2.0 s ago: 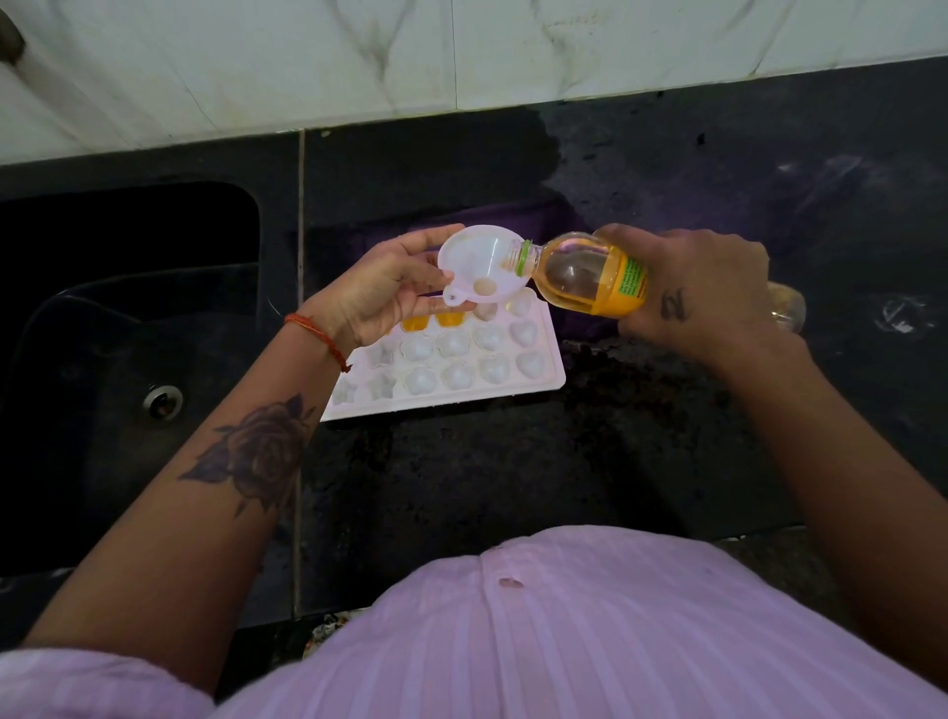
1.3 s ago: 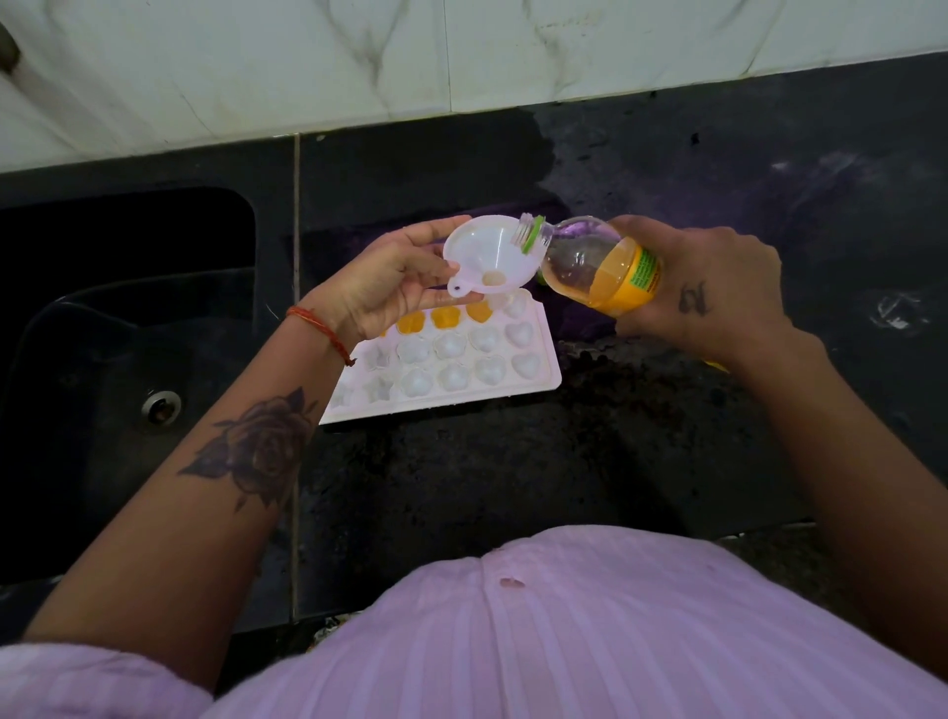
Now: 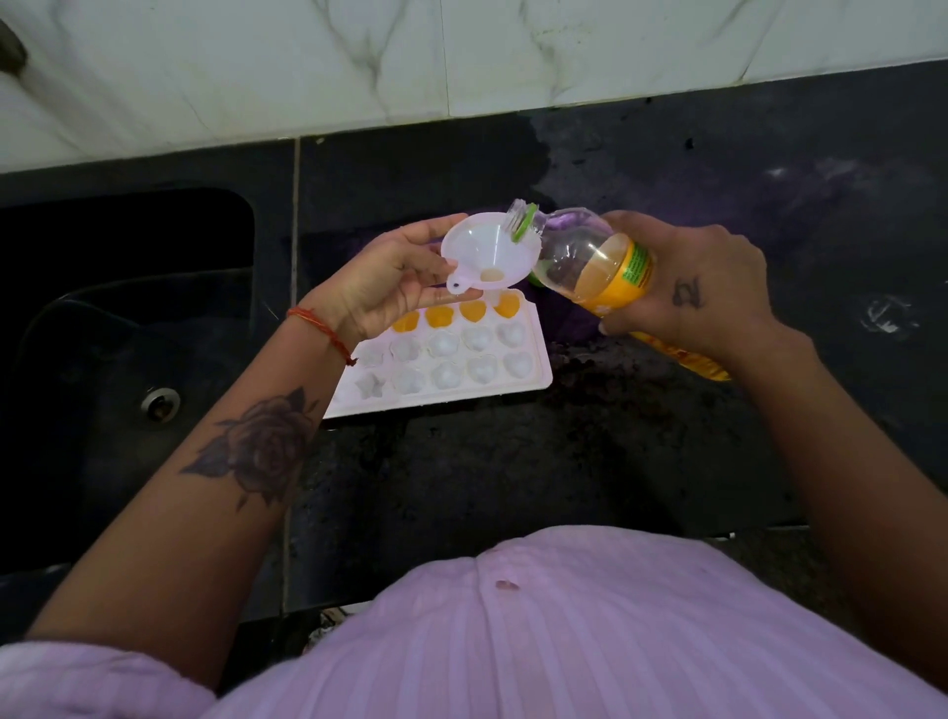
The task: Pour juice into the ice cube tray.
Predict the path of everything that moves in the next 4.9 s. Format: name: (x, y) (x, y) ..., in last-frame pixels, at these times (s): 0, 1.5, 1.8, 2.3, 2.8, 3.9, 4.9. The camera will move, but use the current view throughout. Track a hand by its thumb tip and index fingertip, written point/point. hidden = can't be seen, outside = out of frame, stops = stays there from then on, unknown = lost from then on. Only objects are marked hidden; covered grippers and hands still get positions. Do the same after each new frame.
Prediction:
small white plastic funnel: (489, 251) (311, 321) (309, 321) (305, 311) (344, 310) (376, 301) (394, 300)
clear juice bottle with orange label: (624, 276) (447, 301) (445, 302) (449, 303) (491, 305) (515, 305) (536, 303)
left hand: (454, 276)/(478, 230) (276, 348)/(296, 296) (276, 346)/(296, 296) (270, 338)/(288, 285) (311, 338)/(331, 287) (339, 330)/(364, 279) (357, 325)/(381, 276)
right hand: (589, 320)/(599, 215) (442, 327)/(401, 241) (442, 322)/(401, 241) (432, 348)/(406, 242) (485, 338)/(451, 246) (498, 349)/(475, 241) (519, 344)/(499, 242)

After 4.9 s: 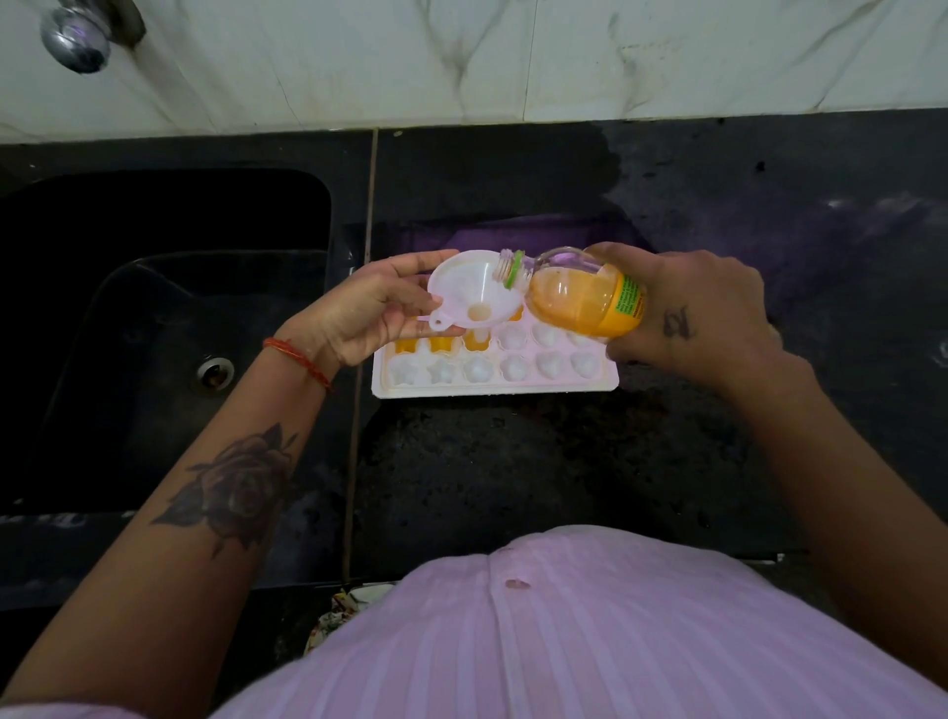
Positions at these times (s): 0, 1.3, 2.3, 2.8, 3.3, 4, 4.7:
small white plastic funnel: (476, 289) (512, 289) (551, 293) (569, 280) (590, 289) (586, 285) (428, 305)
clear juice bottle with orange label: (622, 304) (655, 312) (704, 322) (723, 322) (740, 328) (731, 320) (581, 302)
left hand: (439, 310)/(465, 265) (475, 307)/(504, 266) (514, 311)/(541, 271) (531, 298)/(559, 259) (554, 307)/(582, 267) (551, 303)/(576, 264) (390, 332)/(410, 280)
right hand: (600, 343)/(591, 241) (630, 343)/(630, 247) (686, 341)/(681, 256) (692, 361)/(703, 257) (712, 348)/(721, 261) (702, 357)/(711, 251) (559, 350)/(533, 238)

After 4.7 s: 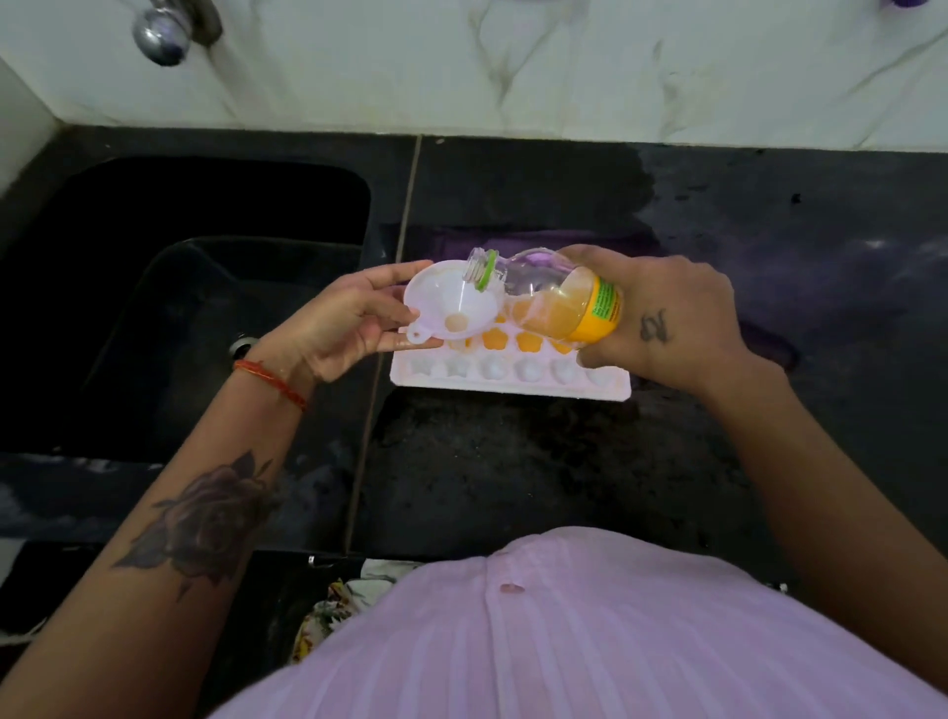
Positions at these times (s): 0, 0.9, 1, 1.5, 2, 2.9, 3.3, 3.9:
small white plastic funnel: (452, 299) (408, 321) (410, 320) (414, 320) (429, 313) (448, 319) (468, 314) (489, 325)
clear juice bottle with orange label: (598, 308) (550, 322) (552, 324) (555, 325) (573, 330) (598, 336) (622, 335) (637, 342)
left hand: (414, 321)/(438, 275) (374, 344)/(399, 298) (375, 344)/(399, 297) (380, 342)/(402, 296) (394, 339)/(417, 291) (415, 341)/(440, 297) (432, 335)/(459, 291) (453, 345)/(483, 303)
right hand: (573, 353)/(558, 243) (549, 337)/(510, 258) (551, 339)/(513, 260) (552, 337)/(516, 257) (553, 363)/(533, 262) (585, 365)/(561, 271) (601, 370)/(587, 269) (618, 357)/(601, 273)

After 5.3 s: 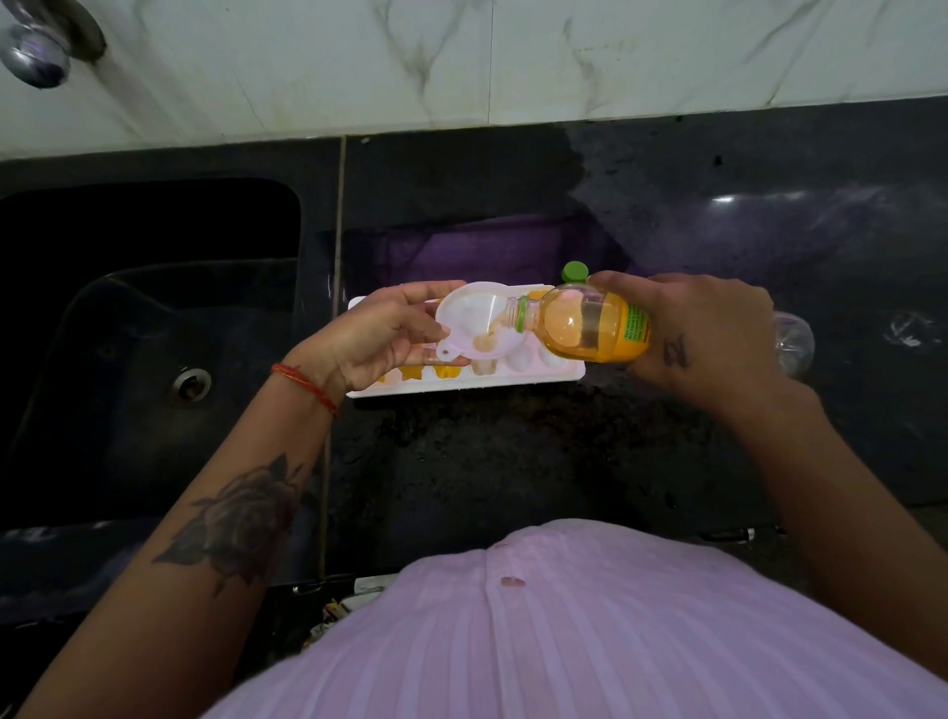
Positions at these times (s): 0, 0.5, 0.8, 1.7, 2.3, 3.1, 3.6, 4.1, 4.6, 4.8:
small white plastic funnel: (481, 320) (481, 311) (486, 309) (480, 309) (513, 308) (520, 315) (530, 303) (570, 307) stops
clear juice bottle with orange label: (628, 328) (632, 324) (636, 326) (633, 326) (662, 325) (666, 326) (679, 323) (720, 333) stops
left hand: (444, 341)/(471, 298) (445, 333)/(475, 291) (450, 331)/(479, 288) (442, 332)/(473, 287) (475, 328)/(505, 287) (484, 332)/(516, 291) (488, 323)/(520, 279) (527, 325)/(561, 289) stops
right hand: (601, 355)/(592, 263) (610, 347)/(592, 260) (610, 347)/(596, 261) (603, 352)/(592, 262) (639, 340)/(625, 265) (649, 341)/(631, 260) (648, 362)/(641, 255) (696, 346)/(689, 265) (700, 344)/(691, 260) (705, 343)/(692, 261)

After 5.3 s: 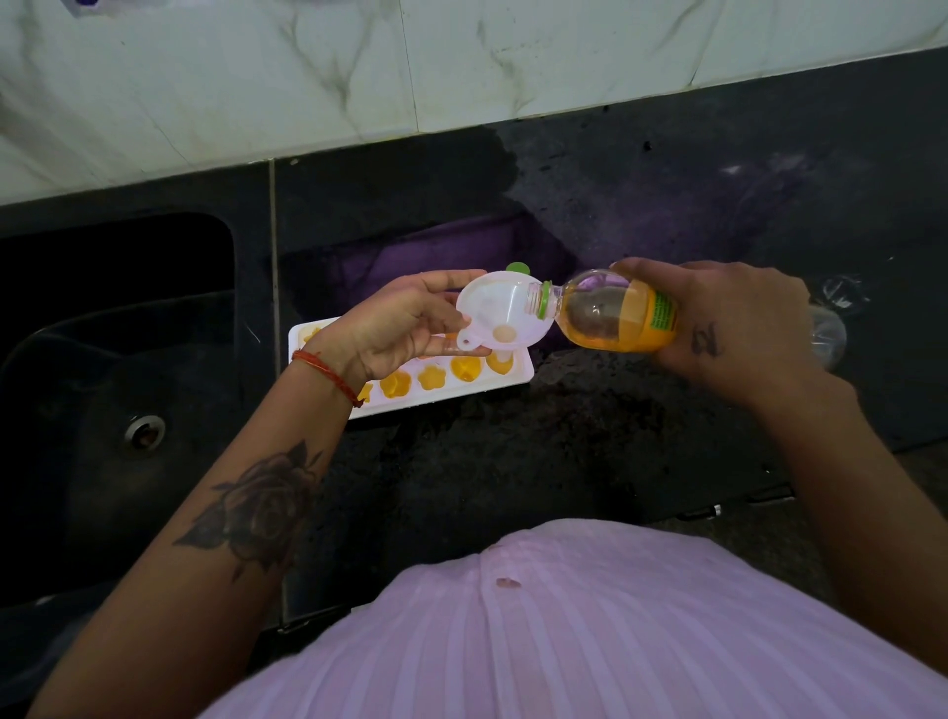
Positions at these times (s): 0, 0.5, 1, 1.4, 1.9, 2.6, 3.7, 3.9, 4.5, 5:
small white plastic funnel: (502, 310) (498, 305) (474, 260) (404, 198) (329, 202) (315, 220) stops
clear juice bottle with orange label: (655, 316) (648, 309) (624, 280) (551, 166) (479, 169) (480, 182) stops
green bottle cap: (517, 268) (517, 268) (517, 268) (517, 268) (517, 268) (517, 271) (476, 53) (474, 46) (477, 60) (481, 58)
left hand: (466, 329)/(492, 288) (463, 326)/(491, 284) (440, 289)/(467, 247) (376, 232)/(392, 186) (311, 234)/(304, 180) (443, 207)/(391, 131) (510, 188)/(459, 106) (509, 190)/(456, 109) (511, 195)/(461, 115) (512, 196)/(464, 114)
right hand: (638, 337)/(618, 252) (637, 327)/(611, 245) (603, 332)/(588, 219) (515, 220)/(534, 109) (445, 194)/(490, 119) (516, 282)/(531, 238) (472, 67)/(449, 48) (448, 65)/(485, 57) (467, 67)/(449, 62) (490, 88)/(436, 51)

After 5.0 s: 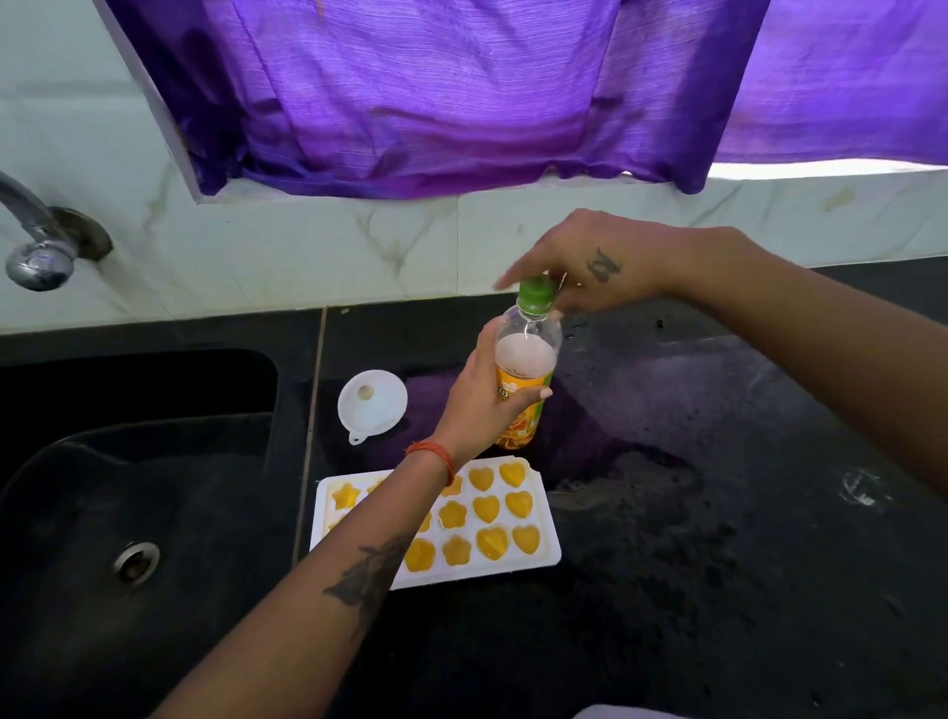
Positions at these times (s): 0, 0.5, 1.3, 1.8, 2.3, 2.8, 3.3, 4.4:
clear juice bottle with orange label: (524, 371) (524, 371) (523, 370) (522, 370) (522, 369) (522, 371) (521, 370) (489, 276)
green bottle cap: (536, 292) (533, 232) (538, 289) (533, 291) (533, 290) (538, 289) (535, 284) (492, 200)
left hand: (549, 384)/(510, 311) (546, 384)/(508, 311) (545, 386)/(509, 312) (542, 387)/(509, 316) (541, 387)/(510, 318) (539, 387)/(511, 321) (543, 385)/(508, 320) (375, 338)/(339, 336)
right hand: (539, 309)/(495, 275) (528, 258)/(500, 231) (514, 321)/(555, 281) (531, 288)/(530, 273) (526, 296)/(508, 273) (518, 306)/(508, 272) (502, 287)/(536, 267) (467, 304)/(500, 276)

